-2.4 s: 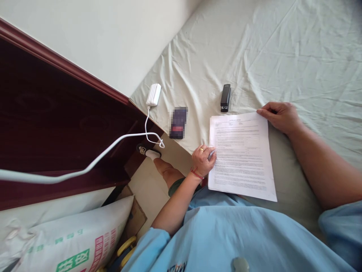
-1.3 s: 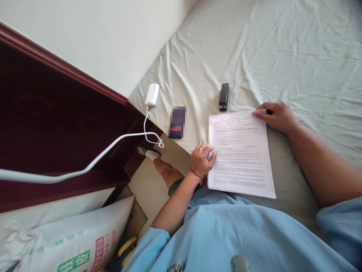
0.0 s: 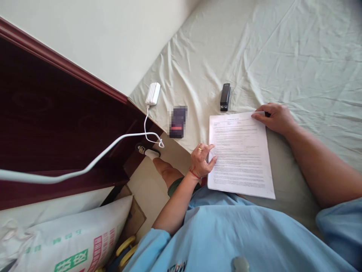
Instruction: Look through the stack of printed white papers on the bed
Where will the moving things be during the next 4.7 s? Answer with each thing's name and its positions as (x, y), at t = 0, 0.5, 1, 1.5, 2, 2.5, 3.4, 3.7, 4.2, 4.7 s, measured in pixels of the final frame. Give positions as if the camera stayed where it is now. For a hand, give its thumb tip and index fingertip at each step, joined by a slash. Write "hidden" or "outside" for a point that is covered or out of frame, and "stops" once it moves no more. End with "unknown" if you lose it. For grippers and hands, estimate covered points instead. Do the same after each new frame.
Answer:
left hand: (216, 155)/(215, 147) (213, 156)/(209, 161) unknown
right hand: (253, 115)/(253, 116) (269, 118)/(264, 119) (254, 112)/(255, 113) (257, 116)/(258, 119) (255, 117)/(257, 117) (273, 192)/(271, 189) (258, 118)/(258, 117) (257, 117)/(258, 116) (264, 118)/(269, 121) (295, 207)/(293, 204)

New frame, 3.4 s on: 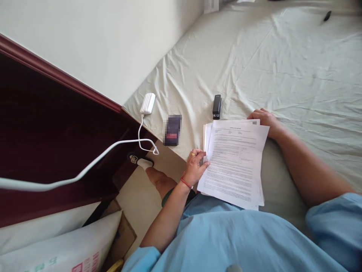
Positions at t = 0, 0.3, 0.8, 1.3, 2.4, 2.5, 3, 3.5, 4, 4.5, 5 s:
right hand: (248, 125)/(248, 124) (246, 124)/(247, 123) (251, 125)/(256, 127) (280, 203)/(278, 200) (243, 130)/(244, 127) (244, 128)/(246, 126) (246, 128)/(242, 123) (248, 123)/(248, 123) stops

